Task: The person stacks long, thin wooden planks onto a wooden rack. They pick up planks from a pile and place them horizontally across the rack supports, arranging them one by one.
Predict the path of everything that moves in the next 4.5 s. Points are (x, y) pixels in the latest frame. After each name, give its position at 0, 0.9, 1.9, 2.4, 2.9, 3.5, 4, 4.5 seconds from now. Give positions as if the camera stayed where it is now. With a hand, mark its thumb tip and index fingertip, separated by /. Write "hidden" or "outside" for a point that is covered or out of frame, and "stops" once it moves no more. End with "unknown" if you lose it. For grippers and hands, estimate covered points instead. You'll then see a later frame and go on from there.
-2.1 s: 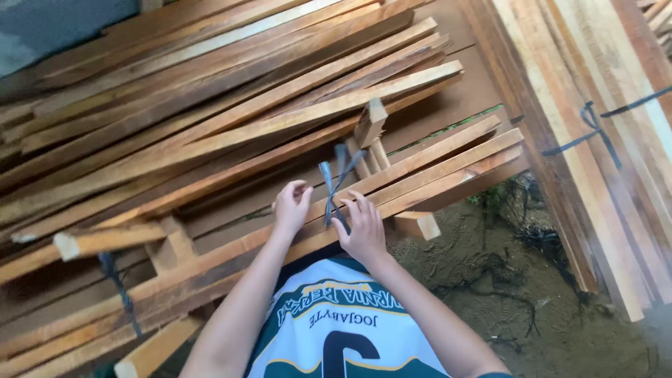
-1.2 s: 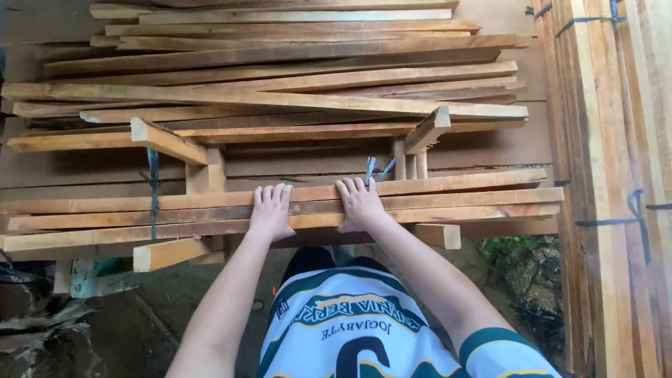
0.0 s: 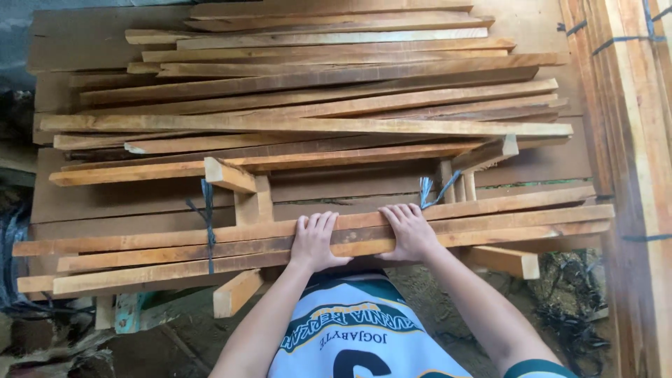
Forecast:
tied bundle of wooden planks: (315, 239) (327, 243) (314, 249) (328, 248) (335, 245) (337, 235) (341, 235) (345, 231)
left hand: (347, 259)/(337, 213) (327, 268)/(315, 274) (312, 253)/(322, 252) (362, 263)/(366, 273) (389, 217)/(364, 229) (380, 211)/(368, 221) (386, 209)/(375, 221) (462, 203)/(437, 210)
right hand: (384, 258)/(381, 208) (362, 231)/(369, 225) (369, 265)/(368, 230) (388, 234)/(393, 220) (408, 217)/(415, 221) (404, 216)/(412, 220) (424, 199)/(424, 209) (478, 194)/(435, 209)

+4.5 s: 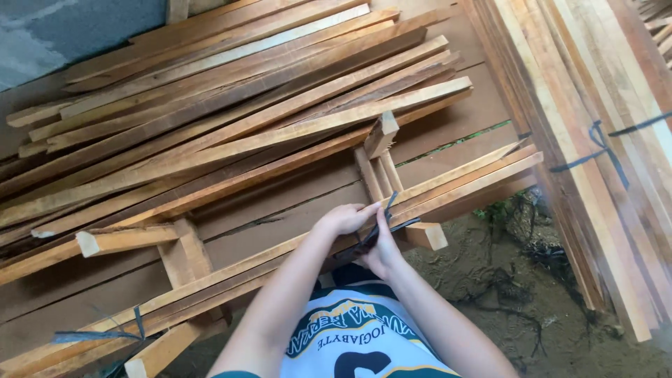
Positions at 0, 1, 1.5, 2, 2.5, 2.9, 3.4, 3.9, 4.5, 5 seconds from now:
tied bundle of wooden planks: (268, 268) (265, 284) (248, 297) (240, 300) (238, 296) (242, 278) (261, 280) (258, 282) (263, 274) (267, 274)
left hand: (380, 204)/(367, 212) (280, 274)/(296, 283) (181, 304)/(221, 304) (187, 305)/(227, 296) (193, 300)/(231, 301) (212, 288)/(235, 304) (241, 297)/(256, 295) (329, 235)/(322, 224) (349, 253)/(329, 225) (341, 269)/(332, 218)
right hand: (380, 198)/(356, 217) (340, 256)/(340, 255) (243, 294)/(265, 279) (232, 299)/(251, 276) (261, 282)/(275, 258) (269, 289)/(266, 242) (285, 297)/(264, 251) (364, 253)/(362, 273) (372, 215)/(369, 227) (383, 202)/(376, 224)

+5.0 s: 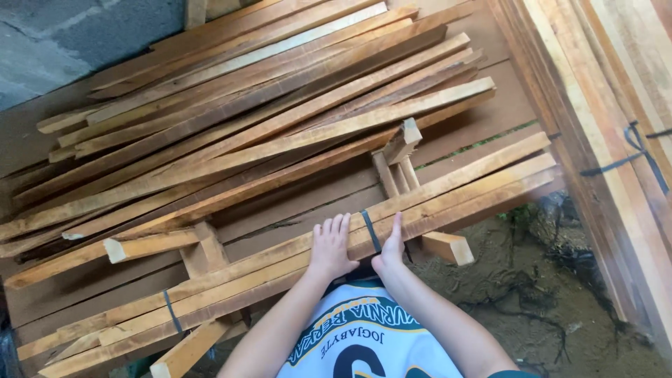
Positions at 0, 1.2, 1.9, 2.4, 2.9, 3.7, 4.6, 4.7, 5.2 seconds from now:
tied bundle of wooden planks: (281, 270) (279, 277) (275, 280) (272, 276) (279, 286) (277, 283) (273, 284) (276, 284) (278, 278)
left hand: (355, 266)/(346, 215) (298, 296)/(283, 248) (299, 291)/(290, 288) (292, 297)/(298, 288) (305, 313)/(310, 313) (303, 243)/(302, 253) (343, 262)/(333, 232) (363, 271)/(351, 226) (363, 262)/(354, 236)
right hand: (399, 201)/(391, 222) (321, 294)/(309, 240) (313, 272)/(328, 244) (313, 278)/(320, 241) (328, 293)/(320, 255) (319, 243)/(340, 244) (382, 252)/(377, 265) (391, 248)/(387, 257) (386, 221)/(379, 234)

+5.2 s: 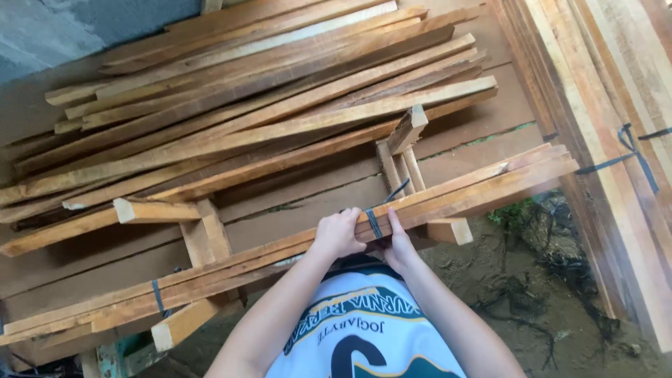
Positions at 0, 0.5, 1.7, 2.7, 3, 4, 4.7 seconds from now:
tied bundle of wooden planks: (279, 258) (273, 269) (236, 271) (291, 267) (281, 267) (275, 259) (287, 253)
left hand: (363, 247)/(355, 222) (313, 267)/(314, 260) (142, 291)/(176, 287) (266, 262)/(285, 275) (266, 256)/(281, 269) (279, 260)/(293, 272) (356, 219)/(339, 219)
right hand: (388, 202)/(380, 220) (325, 245)/(325, 243) (129, 290)/(162, 280) (298, 241)/(324, 240) (282, 245)/(315, 243) (285, 237)/(302, 227) (377, 216)/(376, 237)

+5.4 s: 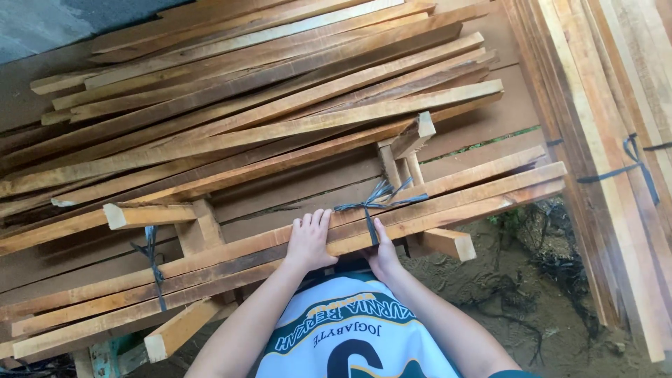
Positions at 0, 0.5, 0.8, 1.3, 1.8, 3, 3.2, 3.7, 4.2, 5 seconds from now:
tied bundle of wooden planks: (278, 255) (276, 259) (272, 261) (272, 261) (268, 266) (263, 262) (257, 269) (257, 278) (396, 290) (569, 200)
left hand: (333, 262)/(328, 210) (337, 263)/(326, 213) (307, 277)/(281, 228) (300, 277)/(280, 233) (290, 268)/(270, 244) (206, 270)/(235, 274) (199, 279)/(229, 278) (172, 298)/(216, 278) (348, 294)/(365, 282) (588, 176)/(551, 178)
right hand: (377, 214)/(369, 224) (371, 222)/(373, 245) (326, 266)/(331, 232) (325, 272)/(304, 226) (315, 273)/(303, 225) (316, 231)/(342, 223) (320, 231)/(346, 219) (354, 242)/(388, 213) (536, 305)/(547, 301) (631, 269)/(601, 279)

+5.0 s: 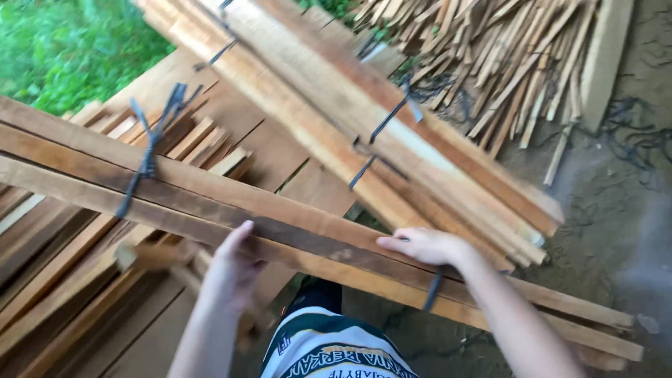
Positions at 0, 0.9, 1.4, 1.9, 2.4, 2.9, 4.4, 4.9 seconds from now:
tied bundle of wooden planks: (284, 233) (249, 93) (259, 83) (261, 88) (266, 80) (271, 69) (283, 85) (294, 100)
left hand: (244, 229)/(260, 225) (204, 73)/(213, 105) (227, 66)/(220, 104) (221, 120)/(250, 126) (236, 98)/(256, 106) (237, 96)/(243, 112) (281, 163)/(271, 153) (258, 226)/(237, 215)
right hand: (385, 242)/(396, 251) (306, 126)/(331, 148) (302, 138)/(321, 136) (293, 180)/(319, 131) (299, 165)/(312, 124) (298, 164)/(313, 123) (303, 174)/(311, 145) (287, 231)/(287, 203)

